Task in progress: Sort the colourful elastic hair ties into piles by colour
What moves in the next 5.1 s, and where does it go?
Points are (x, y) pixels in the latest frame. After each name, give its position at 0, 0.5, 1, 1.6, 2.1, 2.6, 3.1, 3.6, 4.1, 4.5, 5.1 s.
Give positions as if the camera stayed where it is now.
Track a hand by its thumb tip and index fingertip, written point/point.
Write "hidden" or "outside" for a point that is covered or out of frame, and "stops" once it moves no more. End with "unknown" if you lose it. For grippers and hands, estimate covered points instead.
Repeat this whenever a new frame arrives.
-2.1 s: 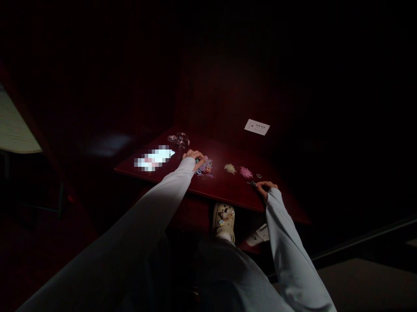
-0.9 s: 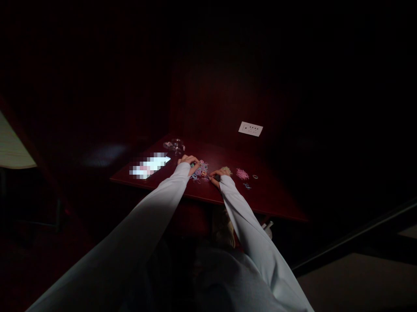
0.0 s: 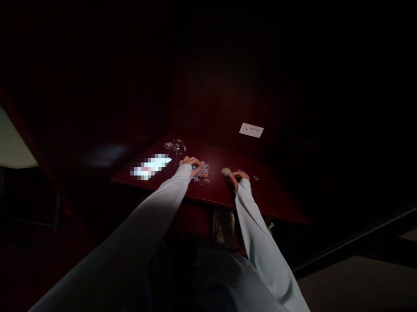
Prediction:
blue hair tie: (230, 177) (250, 187) hidden hidden hidden hidden hidden hidden hidden hidden hidden
left hand: (199, 167)/(200, 169) (199, 166)/(200, 168) (199, 165)/(199, 168) (194, 161)/(197, 163) (190, 164)/(196, 164) (189, 163)/(196, 163) (191, 163)/(197, 164) (193, 163)/(197, 165) (198, 162)/(196, 167) (197, 161)/(196, 168) (195, 163)/(197, 165)
right hand: (225, 171)/(227, 176) (251, 183)/(254, 189) unknown

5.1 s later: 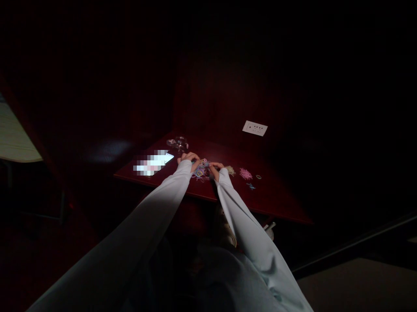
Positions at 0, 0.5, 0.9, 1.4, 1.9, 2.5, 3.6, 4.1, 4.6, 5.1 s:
blue hair tie: (208, 166) (253, 179) (252, 185) hidden hidden hidden hidden hidden hidden hidden
left hand: (197, 161)/(199, 163) (197, 161)/(199, 164) (197, 161)/(199, 164) (198, 161)/(199, 165) (198, 161)/(200, 165) (198, 161)/(200, 164) (190, 151)/(198, 162) (193, 152)/(200, 162) stops
right hand: (208, 162)/(207, 166) (254, 178)/(254, 180) (253, 184)/(253, 186) (258, 183)/(256, 186) (263, 182)/(259, 183) (260, 178)/(254, 182) (202, 170)/(199, 171) (200, 171)/(200, 168) (202, 168)/(204, 171) (204, 168)/(205, 165)

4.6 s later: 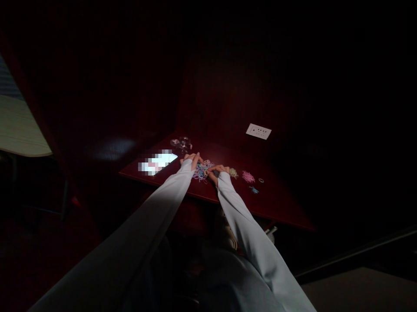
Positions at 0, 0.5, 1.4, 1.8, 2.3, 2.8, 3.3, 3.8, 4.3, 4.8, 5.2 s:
left hand: (197, 154)/(203, 164) (198, 154)/(202, 165) (198, 155)/(202, 165) (198, 155)/(202, 165) (198, 155)/(203, 165) (199, 155)/(202, 165) (199, 156)/(204, 165) (204, 160)/(207, 164) (207, 165)/(207, 167) stops
right hand: (205, 169)/(207, 172) (208, 169)/(208, 167) (211, 164)/(209, 164) (205, 173)/(206, 173) (201, 173)/(205, 174) (202, 172)/(204, 173) (204, 171)/(204, 172) (210, 166)/(209, 169) (209, 165)/(209, 169) (210, 165)/(210, 169) (206, 169)/(207, 172)

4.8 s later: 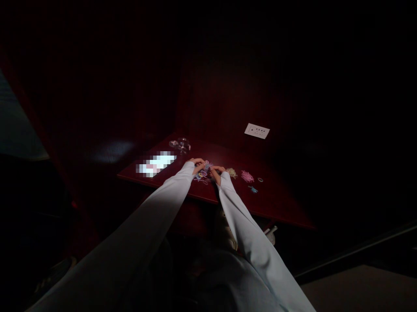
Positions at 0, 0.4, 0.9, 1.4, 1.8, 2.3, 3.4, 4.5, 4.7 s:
blue hair tie: (209, 170) (206, 172) (223, 175) (251, 189) hidden hidden hidden hidden hidden
right hand: (209, 165)/(208, 169) (204, 170)/(205, 173) (223, 173)/(223, 175) (253, 187)/(253, 193) (260, 182)/(257, 187) (208, 167)/(208, 170) (260, 181)/(259, 183) (236, 174)/(234, 179) (209, 169)/(209, 172)

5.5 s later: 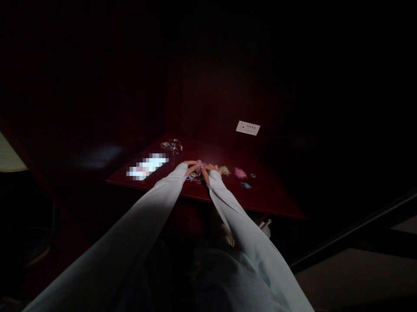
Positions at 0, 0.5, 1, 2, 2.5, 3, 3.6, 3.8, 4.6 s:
blue hair tie: hidden (204, 170) (229, 170) hidden hidden hidden hidden hidden hidden
blue hair tie: hidden hidden hidden hidden hidden (204, 171) (248, 177) hidden hidden
left hand: (202, 164)/(197, 170) (202, 163)/(197, 171) (201, 161)/(195, 170) (202, 162)/(196, 170) (203, 164)/(197, 171) (202, 164)/(198, 171) (198, 159)/(193, 167) (197, 159)/(191, 168) (185, 156)/(182, 164)
right hand: (200, 165)/(199, 173) (205, 166)/(201, 173) (229, 169)/(227, 175) (228, 171)/(227, 176) (202, 166)/(199, 170) (204, 167)/(202, 174) (250, 174)/(244, 179) (254, 179)/(250, 185) (249, 175)/(247, 180)

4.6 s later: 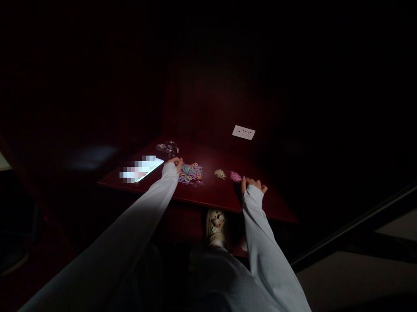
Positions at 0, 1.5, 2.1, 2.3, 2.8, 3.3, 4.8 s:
left hand: (182, 159)/(178, 166) (186, 165)/(187, 166) stops
right hand: (244, 179)/(242, 183) (188, 180)/(188, 179) (189, 177)/(189, 175) (186, 177)/(188, 176) (189, 174)/(189, 175) unknown

